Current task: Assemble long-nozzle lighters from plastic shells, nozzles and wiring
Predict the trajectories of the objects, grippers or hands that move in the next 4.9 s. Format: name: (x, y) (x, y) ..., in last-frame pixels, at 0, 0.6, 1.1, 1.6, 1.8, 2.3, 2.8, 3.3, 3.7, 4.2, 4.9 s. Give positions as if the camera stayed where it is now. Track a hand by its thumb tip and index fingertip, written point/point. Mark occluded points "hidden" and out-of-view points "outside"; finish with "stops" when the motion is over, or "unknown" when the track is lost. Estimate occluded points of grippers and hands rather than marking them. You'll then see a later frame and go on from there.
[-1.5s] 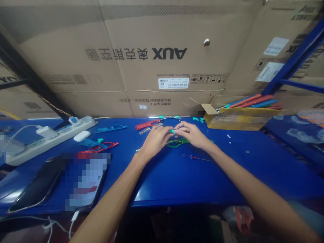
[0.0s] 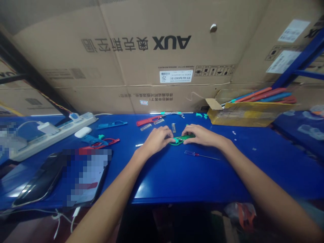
right hand: (182, 143)/(182, 139) (182, 144)/(182, 139) (182, 144)/(182, 138) (183, 144)/(183, 138) (183, 143)/(183, 138) (182, 143)/(182, 137) (182, 137)/(180, 138) (180, 135)/(180, 138) (177, 133)/(175, 134) stops

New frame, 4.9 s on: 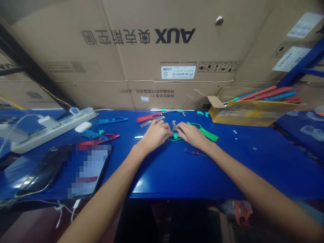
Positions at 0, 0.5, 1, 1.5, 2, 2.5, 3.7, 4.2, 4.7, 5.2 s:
clear lighter fuel tank: (174, 124) (174, 124) (174, 124) (174, 124) (174, 124) (174, 124) (183, 117) (184, 119) stops
small white plastic fitting: (235, 132) (235, 132) (235, 132) (235, 132) (235, 132) (235, 130) (189, 117) stops
left hand: (171, 134)/(172, 137) (169, 139)/(173, 137) (170, 131)/(171, 129) (172, 129)/(172, 130) (173, 132)/(173, 131) (177, 129)/(176, 131) (183, 121)/(187, 118) stops
right hand: (177, 130)/(176, 131) (177, 130)/(176, 131) (178, 131)/(177, 133) (204, 125)/(209, 126) (230, 130)/(243, 133) (229, 132)/(237, 132) (188, 118)/(188, 117) (189, 118)/(191, 117) (190, 119)/(194, 117) (190, 120)/(197, 119)

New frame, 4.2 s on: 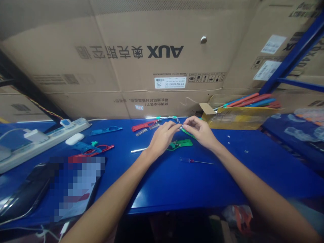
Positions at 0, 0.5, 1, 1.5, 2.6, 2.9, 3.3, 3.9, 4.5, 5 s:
clear lighter fuel tank: (179, 127) (179, 127) (180, 127) (181, 129) (181, 125) (180, 123) (186, 129) (183, 140) stops
left hand: (178, 130)/(182, 126) (178, 129)/(182, 125) (178, 130)/(183, 125) (176, 131)/(185, 127) (178, 129)/(182, 124) (178, 125)/(182, 123) (179, 134)/(177, 132) (175, 140)/(177, 143) stops
right hand: (183, 126)/(185, 125) (184, 127)/(188, 125) (184, 128)/(190, 127) (185, 131)/(193, 129) (182, 131)/(182, 121) (180, 131)/(179, 119) (182, 131)/(181, 127) (180, 143)/(178, 142) stops

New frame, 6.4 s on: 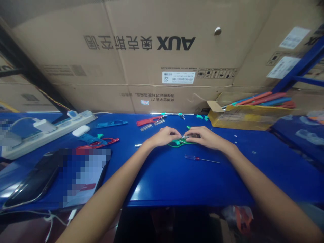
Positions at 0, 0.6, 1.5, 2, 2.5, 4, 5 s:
left hand: (181, 137)/(182, 139) (180, 137)/(181, 140) (180, 138)/(181, 140) (180, 138)/(181, 140) (179, 137)/(180, 140) (174, 147)/(176, 139) (174, 146)/(173, 137)

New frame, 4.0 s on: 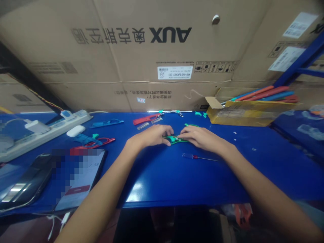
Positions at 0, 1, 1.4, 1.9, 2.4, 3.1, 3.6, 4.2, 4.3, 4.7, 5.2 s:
green lighter cover shell: (189, 126) (189, 126) (189, 126) (189, 126) (189, 126) (189, 126) (189, 126) (189, 126) (192, 126) (200, 129) (187, 127)
left hand: (171, 146)/(173, 137) (171, 145)/(170, 136) (170, 145)/(169, 137) (170, 144)/(169, 137) (172, 144)/(177, 132) (176, 145)/(178, 136) (176, 145)/(178, 135) (176, 145)/(178, 135) (176, 145)/(177, 134) (176, 128)/(172, 127) (165, 126)/(166, 118)
right hand: (184, 138)/(176, 140) (185, 137)/(177, 139) (184, 136)/(183, 139) (186, 132)/(185, 134) (183, 134)/(184, 134) (186, 134)/(185, 136) (185, 134)/(186, 137) (185, 135)/(185, 136) (188, 131)/(187, 130) (199, 132)/(201, 130) (187, 126)/(183, 124)

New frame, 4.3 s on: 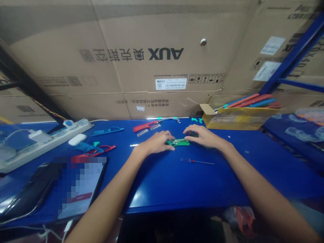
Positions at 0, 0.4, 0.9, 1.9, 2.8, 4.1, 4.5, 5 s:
green lighter shell with metal nozzle: (177, 142) (176, 143) (176, 143) (175, 145) (176, 145) (173, 141) (174, 143) (169, 144)
green lighter cover shell: (187, 131) (196, 134) (183, 133) (170, 142) (171, 142) (168, 138) (167, 141) (161, 142)
left hand: (175, 150)/(176, 140) (174, 134)/(170, 133) (164, 132)/(164, 125) (161, 142)/(159, 144) (160, 143)/(160, 144) (162, 141)/(165, 138) (162, 142)/(163, 141) (158, 142)/(159, 143)
right hand: (186, 136)/(184, 135) (196, 137)/(198, 135) (184, 132)/(181, 129) (178, 145)/(173, 139) (177, 145)/(174, 141) (177, 142)/(173, 135) (177, 145)/(171, 137) (169, 147)/(163, 143)

